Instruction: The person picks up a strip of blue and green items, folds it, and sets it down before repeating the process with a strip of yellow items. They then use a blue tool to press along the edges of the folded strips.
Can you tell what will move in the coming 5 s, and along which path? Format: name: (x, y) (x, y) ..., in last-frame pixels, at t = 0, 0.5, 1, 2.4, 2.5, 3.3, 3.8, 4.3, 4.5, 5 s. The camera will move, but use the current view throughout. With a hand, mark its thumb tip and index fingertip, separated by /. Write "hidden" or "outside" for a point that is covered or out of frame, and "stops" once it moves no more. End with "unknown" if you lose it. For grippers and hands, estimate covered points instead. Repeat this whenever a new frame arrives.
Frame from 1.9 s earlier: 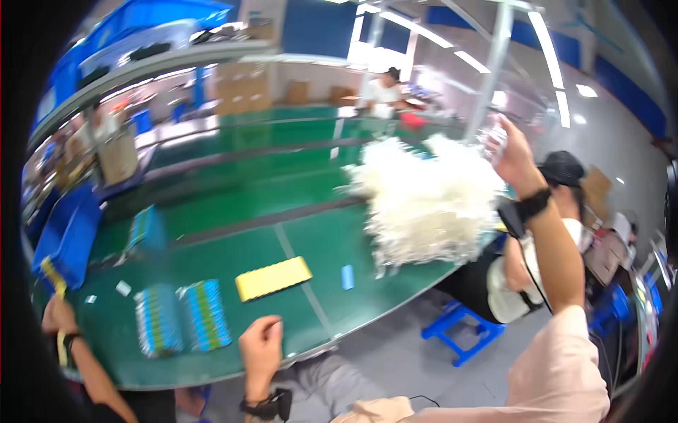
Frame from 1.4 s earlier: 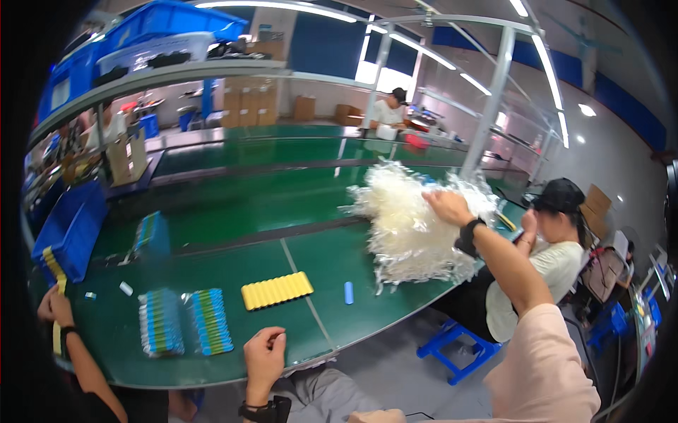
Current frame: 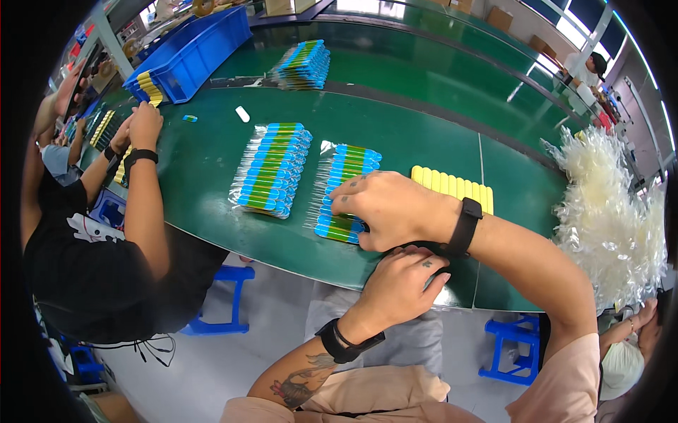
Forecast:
blue, green and yellow strip: (345, 190) (336, 193) (326, 185) (335, 181) (369, 259) (451, 329) (463, 325) (467, 303) (474, 299) (477, 295)
clear plastic film: hidden hidden hidden hidden hidden hidden hidden (452, 278) (457, 277) (472, 275)
left hand: (444, 276)/(446, 263) (445, 277)/(448, 264) (363, 273)/(362, 255) (369, 251)/(356, 224) (363, 252)/(352, 223) (422, 357)/(433, 315) (412, 343)/(423, 329) (419, 303)/(434, 296) (425, 300)/(445, 291) (419, 310)/(429, 299)
right hand: (367, 228)/(342, 211) (367, 232)/(358, 225) (351, 221)/(344, 213) (393, 130)/(376, 88) (426, 192)/(406, 154) (491, 309)/(492, 290) (510, 322)/(511, 313) (512, 308)/(505, 305) (516, 304)/(509, 298) (535, 270)/(529, 250)

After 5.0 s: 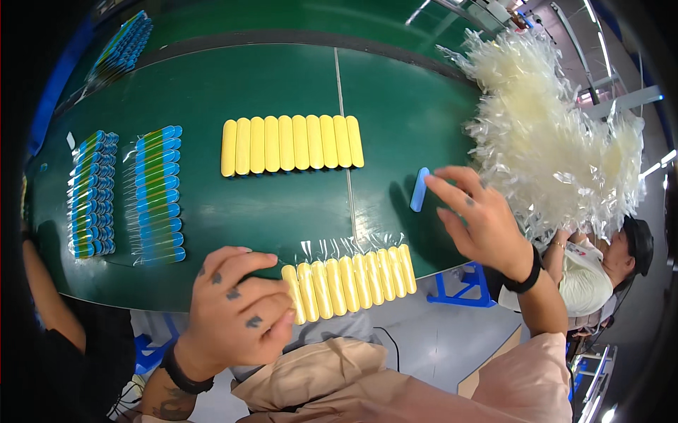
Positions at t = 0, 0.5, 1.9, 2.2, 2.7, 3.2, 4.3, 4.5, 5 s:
blue, green and yellow strip: (352, 282) (342, 283) (355, 284) (310, 242) (317, 248) (319, 241) (339, 245) (344, 246) (347, 245)
small blue tool: (420, 189) (398, 230) hidden hidden hidden hidden hidden hidden hidden
clear plastic film: (347, 246) (336, 262) stops
left hand: (281, 315)/(287, 300) (253, 259)/(261, 264) (302, 298)/(303, 259) (291, 247)/(289, 241) (292, 246)/(291, 247) (289, 247)/(289, 248) (280, 245)/(278, 245) (278, 241)/(276, 219) (292, 276)/(299, 237)
right hand: (447, 215)/(430, 192) (400, 238)/(407, 224) (394, 236)/(393, 200) (303, 248)/(315, 231) (313, 256)/(322, 243) (330, 254)/(335, 230) (351, 244)/(383, 231) (348, 231)/(382, 224) (399, 267)/(376, 228)

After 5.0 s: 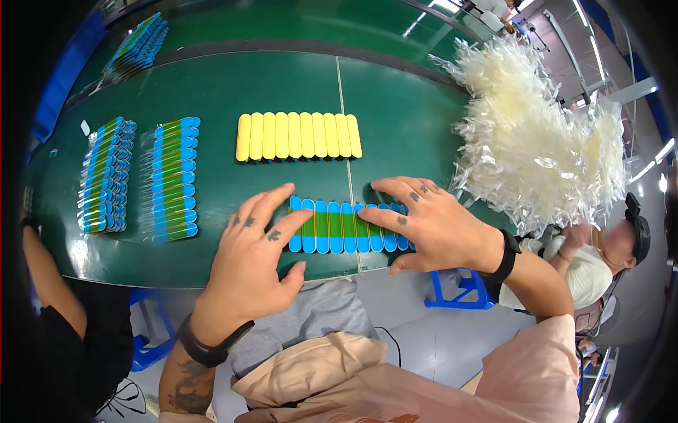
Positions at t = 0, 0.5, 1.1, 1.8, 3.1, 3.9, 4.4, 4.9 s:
blue, green and yellow strip: (347, 227) (352, 285) (308, 177) (290, 134) stops
clear plastic film: (337, 247) (337, 247) (337, 247) (337, 247) (310, 254) (308, 244) (619, 146) (510, 118)
left hand: (296, 257)/(304, 217) (297, 311)/(306, 306) (234, 156)/(239, 145) (271, 220)/(277, 201) (227, 417)/(221, 405) (274, 225)/(267, 242) (259, 229)/(265, 245) (243, 224)/(251, 243)
right hand: (396, 252)/(374, 212) (412, 292)/(405, 287) (372, 168)/(364, 150) (330, 230)/(311, 173) (305, 282)/(296, 236) (300, 241)/(312, 228) (651, 119)/(641, 115) (510, 115)/(525, 129)

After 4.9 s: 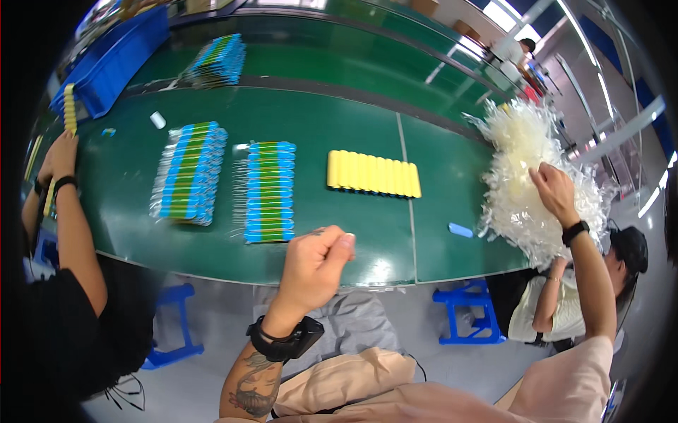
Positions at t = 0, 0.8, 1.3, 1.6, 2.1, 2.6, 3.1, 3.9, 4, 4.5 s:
blue, green and yellow strip: (269, 191) (269, 191) (276, 184) (277, 163) (368, 51) (362, 239) (422, 280) (406, 277) stops
small blue tool: (460, 229) (460, 229) (460, 229) (460, 229) (460, 229) (460, 229) (460, 229) (459, 232) (451, 233) (371, 249)
left hand: (348, 235)/(345, 252) (368, 300)/(362, 297) (308, 273)/(302, 256) (303, 258)/(290, 234) (306, 258)/(292, 227) (307, 272)/(319, 259) (360, 292)/(391, 281) (342, 275)/(349, 270) (347, 272)/(354, 267) (344, 245)/(346, 244)
right hand: (536, 170)/(547, 181) (311, 246)/(293, 214) (298, 216)/(296, 212) (294, 160)/(299, 156) (378, 61)/(375, 63) (427, 215)/(398, 203) (459, 282)/(460, 278) (462, 237)/(466, 227) (455, 235)/(460, 227) (384, 254)/(396, 246)

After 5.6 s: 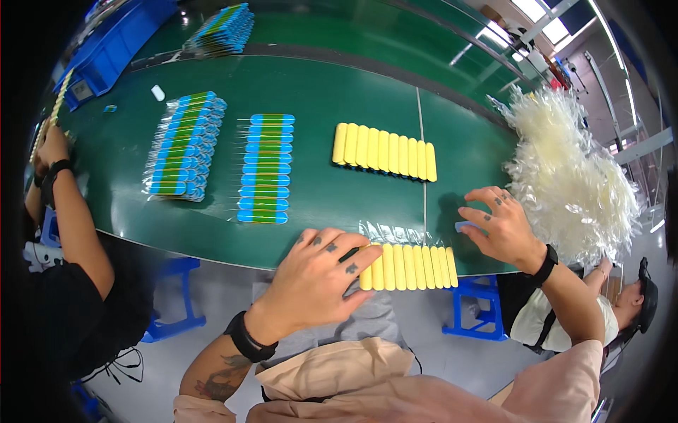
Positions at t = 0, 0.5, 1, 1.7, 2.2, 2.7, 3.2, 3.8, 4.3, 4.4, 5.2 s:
blue, green and yellow strip: (408, 266) (403, 226) (405, 226) (410, 223) (412, 227) (416, 223) (416, 229) (406, 234) (425, 356) (412, 266) (383, 149)
clear plastic film: (400, 234) (400, 234) (400, 234) (400, 234) (400, 234) (400, 234) (400, 234) (400, 234) (400, 234) (400, 234) (376, 243)
left hand: (365, 294)/(375, 250) (376, 221)/(369, 215) (377, 222)/(372, 220) (381, 228)/(379, 222) (382, 227)/(378, 223) (385, 227)/(378, 224) (383, 219)/(377, 223) (369, 248)/(372, 215) (357, 353)/(379, 344) (353, 267)/(366, 250) (349, 214)/(352, 216)
right hand: (462, 227)/(465, 211) (384, 231)/(386, 220) (387, 244)/(392, 229) (406, 247)/(415, 226) (420, 245)/(431, 226) (430, 224)/(448, 221) (425, 220)/(442, 221) (433, 255)/(428, 218) (477, 318)/(471, 314) (467, 270)/(460, 260) (371, 250)/(368, 219)

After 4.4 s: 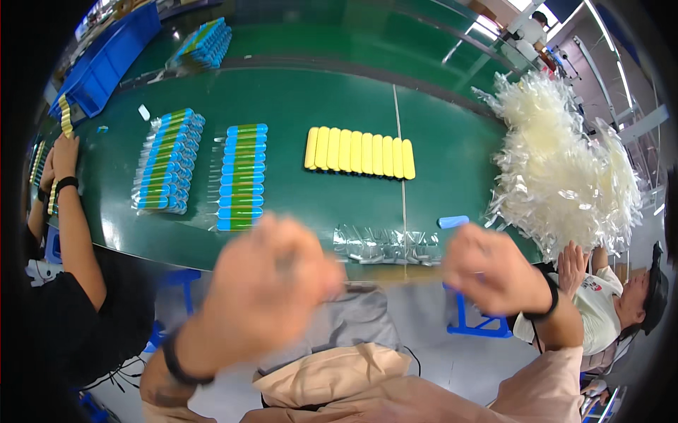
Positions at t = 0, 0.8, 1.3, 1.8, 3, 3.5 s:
blue, green and yellow strip: (392, 275) (363, 155) stops
blue, green and yellow strip: (243, 177) (243, 177) (243, 177) (243, 177) (238, 274) (378, 314)
clear plastic film: (387, 245) (361, 252) (451, 239) (620, 155) hidden hidden
left hand: (326, 279)/(337, 262) (327, 224)/(331, 225) (335, 228)/(337, 228) (325, 241)/(326, 232) (303, 328)/(286, 301) (332, 325)/(294, 281)
right hand: (453, 277)/(444, 267) (355, 258)/(350, 227) (469, 189)/(469, 189) (614, 151)/(616, 155) (306, 294)/(293, 284) (437, 304)/(430, 285)

